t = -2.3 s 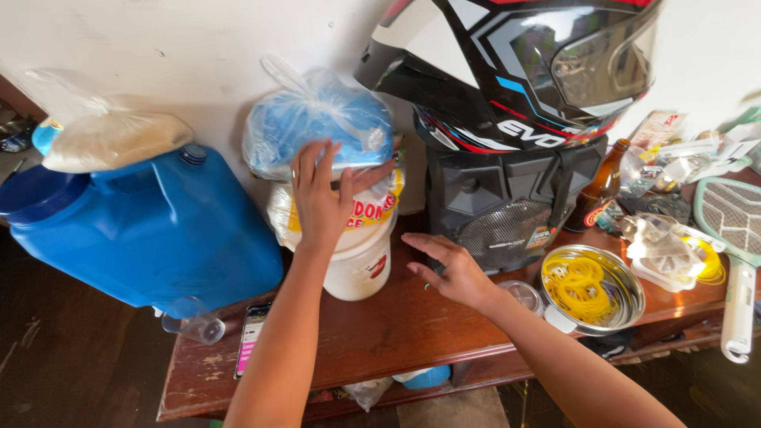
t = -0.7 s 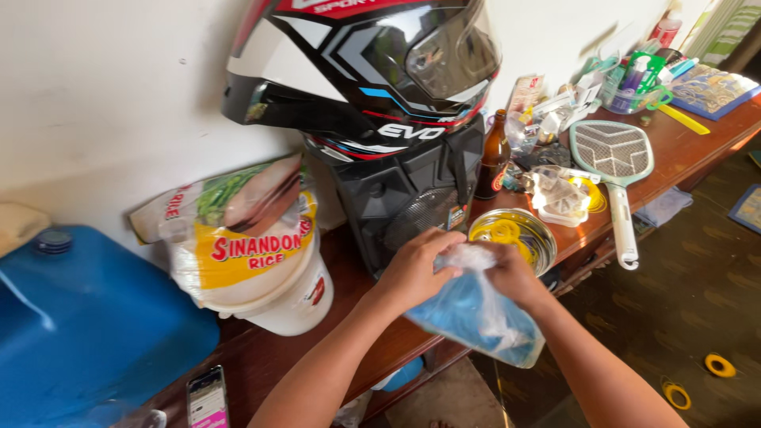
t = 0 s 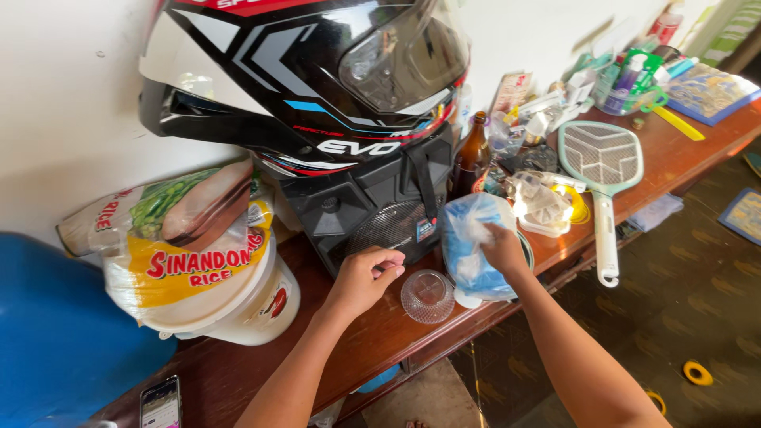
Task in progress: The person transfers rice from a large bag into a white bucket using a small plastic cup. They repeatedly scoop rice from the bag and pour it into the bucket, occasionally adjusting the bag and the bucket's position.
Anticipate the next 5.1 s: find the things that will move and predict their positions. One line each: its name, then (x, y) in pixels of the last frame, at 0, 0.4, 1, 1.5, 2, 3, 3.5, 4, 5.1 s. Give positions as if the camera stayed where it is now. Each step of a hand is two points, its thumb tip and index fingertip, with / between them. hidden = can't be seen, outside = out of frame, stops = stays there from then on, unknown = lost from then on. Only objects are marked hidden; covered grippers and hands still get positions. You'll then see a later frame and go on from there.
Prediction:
printed Sinandomeng rice sack: (184, 238) (184, 238) (180, 248) (171, 245) (91, 256) (324, 351) (321, 345) (293, 386) (285, 378)
left hand: (402, 268)/(403, 257) (286, 236)/(285, 225) (104, 237)/(87, 251) (86, 252)/(87, 259) outside (241, 349)/(242, 328) (217, 356)/(226, 335) (204, 352)/(221, 329) (218, 415)/(202, 374)
right hand: (482, 242)/(483, 221) (403, 255)/(393, 230) (236, 270)/(240, 223) (214, 221)/(223, 215) (151, 260)/(153, 236) (379, 358)/(378, 338) (420, 315)/(393, 305) (368, 301)/(355, 301) (362, 316)/(379, 306)

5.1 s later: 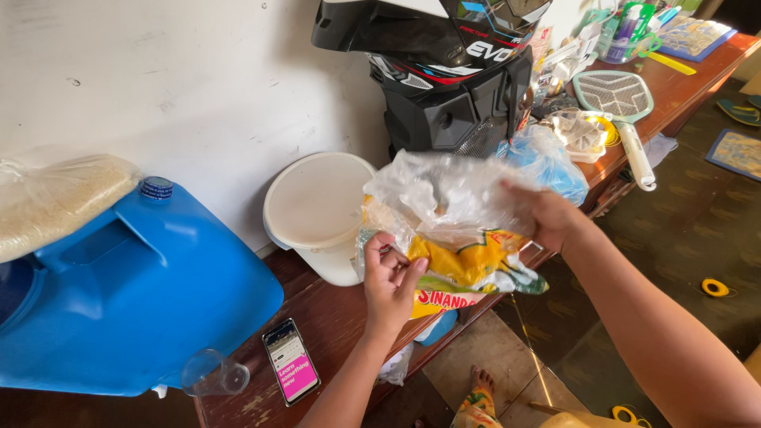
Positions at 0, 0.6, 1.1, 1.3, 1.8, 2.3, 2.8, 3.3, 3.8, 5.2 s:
printed Sinandomeng rice sack: (452, 244) (453, 235) (449, 269) (457, 275) (465, 223) (470, 225) (465, 233) (460, 229) (467, 218) (438, 246)
left hand: (420, 264)/(396, 239) (372, 203)/(404, 237) (403, 192)/(408, 190) (425, 181)/(430, 173) (370, 167)/(388, 159) (395, 238)/(403, 226) (346, 243)/(367, 236) (461, 191)/(405, 100) (412, 210)/(396, 218) (372, 257)/(373, 266)
right hand: (507, 185)/(504, 189) (538, 173)/(521, 180) (538, 186)/(458, 241) (431, 232)/(467, 252) (552, 131)/(524, 136) (539, 121)/(523, 114) (615, 141)/(610, 136) (503, 210)/(486, 212) (570, 152)/(560, 145) (485, 171)/(499, 139)

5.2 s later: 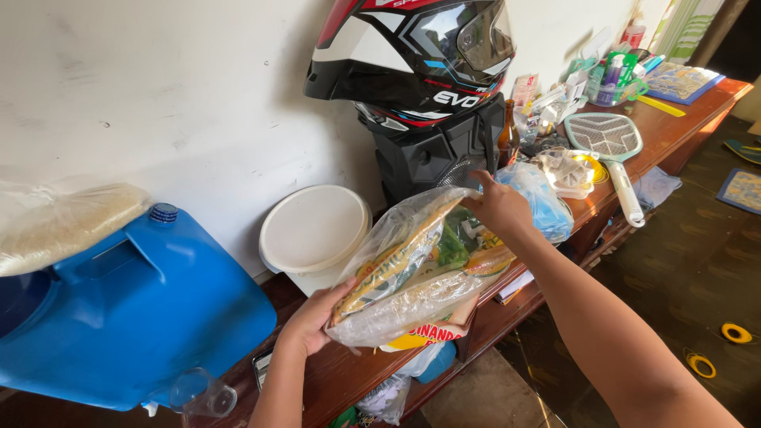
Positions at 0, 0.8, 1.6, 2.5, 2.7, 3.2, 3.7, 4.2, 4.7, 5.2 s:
printed Sinandomeng rice sack: (416, 271) (434, 271) (435, 286) (409, 309) (409, 310) (431, 292) (429, 292) (429, 277) (418, 269) (414, 266)
left hand: (350, 278)/(356, 289) (431, 293)/(413, 278) (349, 268)/(370, 269) (363, 288)/(362, 289) (347, 280)/(365, 278) (333, 299)/(358, 301) (424, 373)/(402, 326) (419, 374)/(410, 342) (369, 307)/(375, 298) (329, 311)/(321, 284)
right hand: (462, 201)/(475, 171) (455, 270)/(453, 268) (523, 265)/(517, 265) (404, 288)/(406, 283) (435, 273)/(429, 278) (508, 219)/(500, 215) (431, 299)/(425, 300) (427, 260)/(414, 234) (427, 265)/(413, 229) (345, 286)/(322, 268)

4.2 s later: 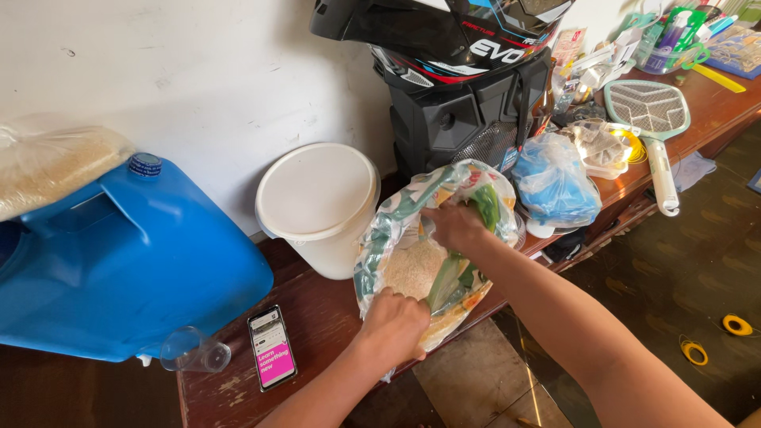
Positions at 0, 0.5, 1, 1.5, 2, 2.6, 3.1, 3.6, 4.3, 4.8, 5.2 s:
printed Sinandomeng rice sack: (434, 256) (424, 246) (427, 251) (419, 251) stops
clear plastic bag of rice: (57, 166) (57, 166) (57, 166) (57, 166) (92, 174) (102, 167) (64, 161) (207, 159) (311, 203) (314, 211) (320, 200)
left hand: (417, 359)/(409, 325) (369, 285)/(376, 276) (327, 294)/(320, 265) (8, 192)/outside (61, 154)/(32, 159) (60, 145)/(38, 144) outside (144, 76)/(148, 82) (288, 162)/(292, 166) (291, 188)/(286, 180) (297, 188)/(294, 167)
right hand: (434, 237)/(423, 207) (434, 243)/(423, 203) (347, 268)/(322, 244) (194, 240)/(180, 218) (105, 233)/(82, 208) (34, 226)/(67, 186) (37, 210)/(62, 171) (312, 208)/(310, 200) (314, 175)/(303, 156) (312, 185)/(305, 178) (306, 119)/(303, 121)

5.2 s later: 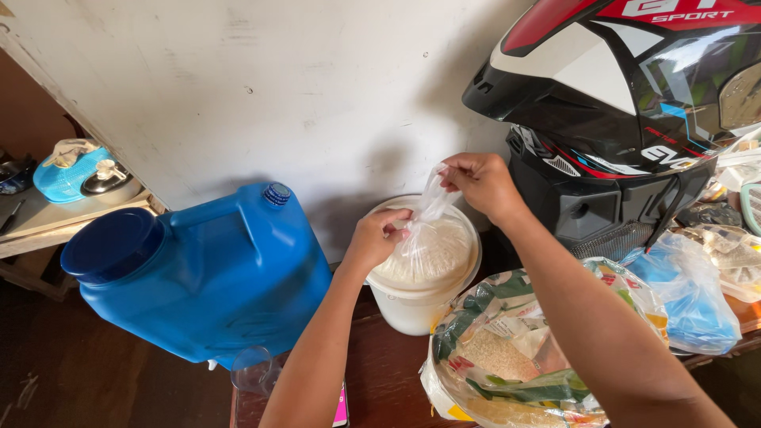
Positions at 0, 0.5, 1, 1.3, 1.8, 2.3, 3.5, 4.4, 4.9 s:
clear plastic bag of rice: (424, 250) (421, 258) (410, 251) (414, 223) (412, 236) (401, 239) (412, 250) stops
small translucent plastic measuring cup: hidden hidden hidden hidden hidden hidden (402, 219) (414, 230) (406, 223)
left hand: (406, 234)/(409, 213) (407, 224)/(407, 223) (394, 224)/(381, 228) (384, 154)/(383, 182) (320, 176)/(321, 188) (371, 214)/(382, 194) (398, 259)/(369, 215) (407, 243)/(380, 219) (404, 243)/(384, 227)
right hand: (440, 175)/(435, 176) (434, 241)/(428, 223) (426, 235)/(424, 215) (426, 179)/(421, 183) (479, 227)/(477, 229) (417, 248)/(402, 240) (410, 240)/(398, 209) (409, 212)/(414, 222) (412, 212)/(409, 212)

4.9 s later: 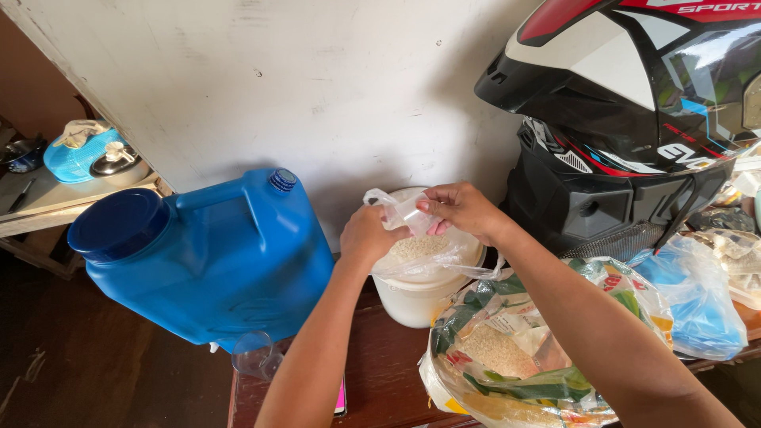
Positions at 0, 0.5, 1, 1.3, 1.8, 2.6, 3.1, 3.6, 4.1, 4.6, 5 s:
clear plastic bag of rice: (419, 247) (413, 246) (411, 239) (400, 241) (440, 218) stops
small translucent plastic measuring cup: (414, 215) (421, 221) (437, 205) (426, 213) (239, 344) (264, 398) (268, 410) stops
left hand: (410, 235)/(390, 219) (395, 228)/(389, 225) (401, 220)/(380, 207) (388, 219)/(380, 201) (271, 344)/(256, 310) (282, 400)/(265, 373) outside outside outside (215, 383)/(146, 372) (372, 314)/(363, 292)
right hand: (419, 204)/(417, 205) (427, 220)/(416, 201) (458, 189)/(442, 195) (452, 204)/(432, 201) (308, 314)/(294, 309) (270, 374)/(268, 377) outside outside outside (306, 329)/(308, 284) (515, 291)/(503, 287)

